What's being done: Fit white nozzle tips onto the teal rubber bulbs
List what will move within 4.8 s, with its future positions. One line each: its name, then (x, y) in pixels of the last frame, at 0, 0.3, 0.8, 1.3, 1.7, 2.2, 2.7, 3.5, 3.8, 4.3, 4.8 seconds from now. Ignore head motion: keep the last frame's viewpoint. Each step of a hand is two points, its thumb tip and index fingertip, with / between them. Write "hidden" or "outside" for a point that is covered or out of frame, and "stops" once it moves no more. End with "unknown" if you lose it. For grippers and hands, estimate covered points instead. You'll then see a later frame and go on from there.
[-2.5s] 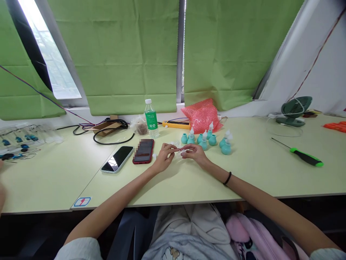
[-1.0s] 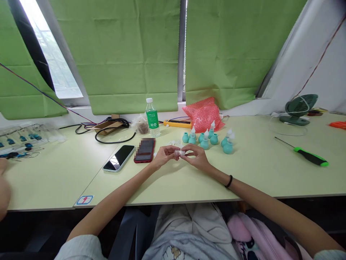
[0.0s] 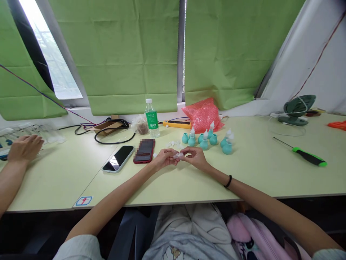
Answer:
teal rubber bulb: (185, 138) (185, 138) (185, 138) (185, 138) (183, 138) (188, 153) (191, 156) (187, 158) (188, 159) (192, 163) (190, 155)
translucent white nozzle base: (181, 155) (180, 156) (180, 157) (178, 154) (174, 147) (175, 149) (182, 153) (180, 156) (181, 157) (182, 159) (185, 148)
white nozzle tip: (176, 156) (176, 157) (176, 158) (175, 155) (174, 153) (172, 150) (177, 152) (176, 154) (177, 156) (178, 159) (182, 145)
left hand: (177, 152)/(179, 155) (177, 152)/(178, 154) (178, 154)/(179, 153) (177, 152)/(179, 152) (173, 147)/(176, 145) (173, 147)/(176, 146) (178, 154)/(181, 152) (180, 154)/(181, 157) (180, 157)/(183, 156) (184, 162)/(186, 160) (177, 151)/(179, 141)
right hand: (181, 159)/(181, 153) (180, 159)/(180, 154) (180, 160)/(179, 155) (187, 133)/(183, 129) (182, 137)/(178, 139) (189, 160)/(184, 151) (189, 159)/(188, 157) (190, 161)/(188, 157) (188, 165)/(188, 163) (190, 170)/(190, 169) (185, 153)/(186, 155)

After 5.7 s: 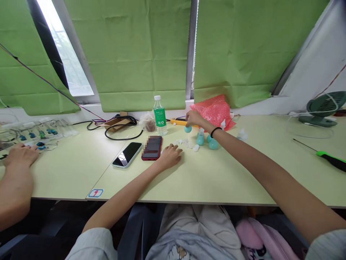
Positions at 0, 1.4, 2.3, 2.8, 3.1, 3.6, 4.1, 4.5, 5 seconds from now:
teal rubber bulb: (188, 129) (202, 165) (193, 151) (196, 159) (194, 157) (195, 150) (194, 152) (193, 155) (192, 141)
translucent white nozzle base: hidden (204, 158) (185, 150) (188, 158) (187, 156) (187, 151) (186, 152) (185, 151) (193, 135)
white nozzle tip: hidden (206, 155) (181, 146) (181, 156) (183, 154) (182, 149) (181, 149) (179, 148) (194, 131)
left hand: (181, 157)/(182, 152) (161, 155)/(169, 154) (178, 146)/(179, 147) (184, 158)/(186, 155) (182, 157)/(186, 153) (183, 151)/(183, 150) (182, 153)/(184, 151) (181, 150)/(184, 150) (169, 138)/(171, 134)
right hand: (188, 127)/(187, 121) (205, 166)/(198, 156) (189, 155)/(184, 149) (192, 161)/(185, 155) (192, 159)/(185, 155) (190, 154)/(187, 151) (187, 155)/(184, 152) (186, 154)/(184, 155) (194, 139)/(192, 130)

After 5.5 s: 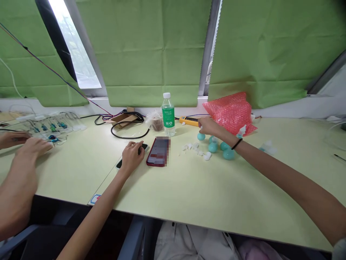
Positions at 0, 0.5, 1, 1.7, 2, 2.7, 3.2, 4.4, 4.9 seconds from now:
translucent white nozzle base: (206, 141) (205, 135) (205, 130) stops
white nozzle tip: (207, 136) (206, 130) (206, 126) stops
translucent white nozzle base: (207, 156) (207, 156) (207, 156) (205, 162) (204, 161) (202, 159) (205, 158) (209, 162) (208, 164)
white nozzle tip: hidden hidden hidden hidden hidden hidden hidden (191, 150) (192, 163)
left hand: (143, 148)/(144, 143) (133, 151)/(137, 152) (176, 162)/(179, 159) (190, 159)/(194, 155) (189, 161)/(195, 162) (191, 156)/(194, 154) (191, 158)/(195, 156) (191, 153)/(197, 147) (193, 165)/(196, 162)
right hand: (203, 131)/(200, 127) (197, 125)/(198, 119) (203, 164)/(200, 162) (204, 162)/(200, 158) (204, 162)/(200, 161) (202, 161)/(198, 157) (205, 159)/(202, 157) (211, 164)/(209, 160) (207, 165)/(204, 157)

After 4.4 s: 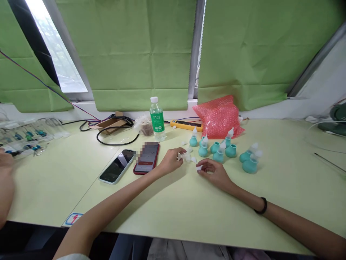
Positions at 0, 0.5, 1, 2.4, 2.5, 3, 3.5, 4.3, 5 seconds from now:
teal rubber bulb: (215, 147) (215, 147) (215, 147) (215, 147) (215, 147) (215, 147) (217, 130) (192, 174) (193, 167)
translucent white nozzle base: (199, 168) (198, 170) (198, 169) (199, 169) (199, 169) (199, 169) (199, 169) (192, 177) (186, 184)
white nozzle tip: (181, 156) (182, 170) (178, 165) (175, 162) (175, 163) hidden hidden hidden (185, 176)
left hand: (181, 160)/(187, 153) (183, 172)/(185, 168) (178, 168)/(184, 162) (177, 166)/(184, 166) (178, 167)/(185, 167) (177, 162)/(181, 162) (177, 163)/(180, 162) (180, 168)/(182, 168) (187, 169)/(189, 169)
right hand: (200, 170)/(198, 166) (197, 172)/(193, 163) (198, 172)/(194, 163) (205, 165)/(202, 161) (214, 155)/(211, 151) (216, 143)/(215, 138) (219, 129)/(218, 126) (190, 179)/(190, 166) (188, 185)/(182, 177)

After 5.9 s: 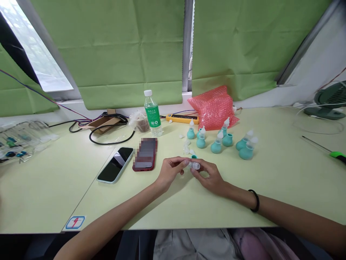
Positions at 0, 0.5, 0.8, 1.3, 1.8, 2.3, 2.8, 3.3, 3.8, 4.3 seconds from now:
translucent white nozzle base: (196, 165) (196, 166) (196, 166) (196, 166) (198, 166) (197, 166) (197, 166) (198, 166) (196, 169) (196, 174)
white nozzle tip: (190, 163) (192, 166) (192, 166) (192, 166) (191, 165) (190, 164) (192, 165) (192, 166) (189, 167) (189, 172)
left hand: (188, 161)/(193, 160) (190, 170)/(194, 166) (188, 170)/(195, 162) (191, 169)/(196, 162) (191, 166)/(197, 161) (191, 168)/(193, 161) (189, 170)/(195, 164) (189, 171)/(196, 167) (193, 171)/(193, 166) (194, 178)/(190, 174)
right hand: (194, 171)/(189, 162) (193, 170)/(189, 166) (193, 170)/(190, 168) (192, 170)/(189, 166) (194, 171)/(191, 164) (193, 171)/(190, 163) (192, 170)/(190, 163) (194, 171)/(190, 165) (193, 173)/(192, 168) (192, 179)/(191, 174)

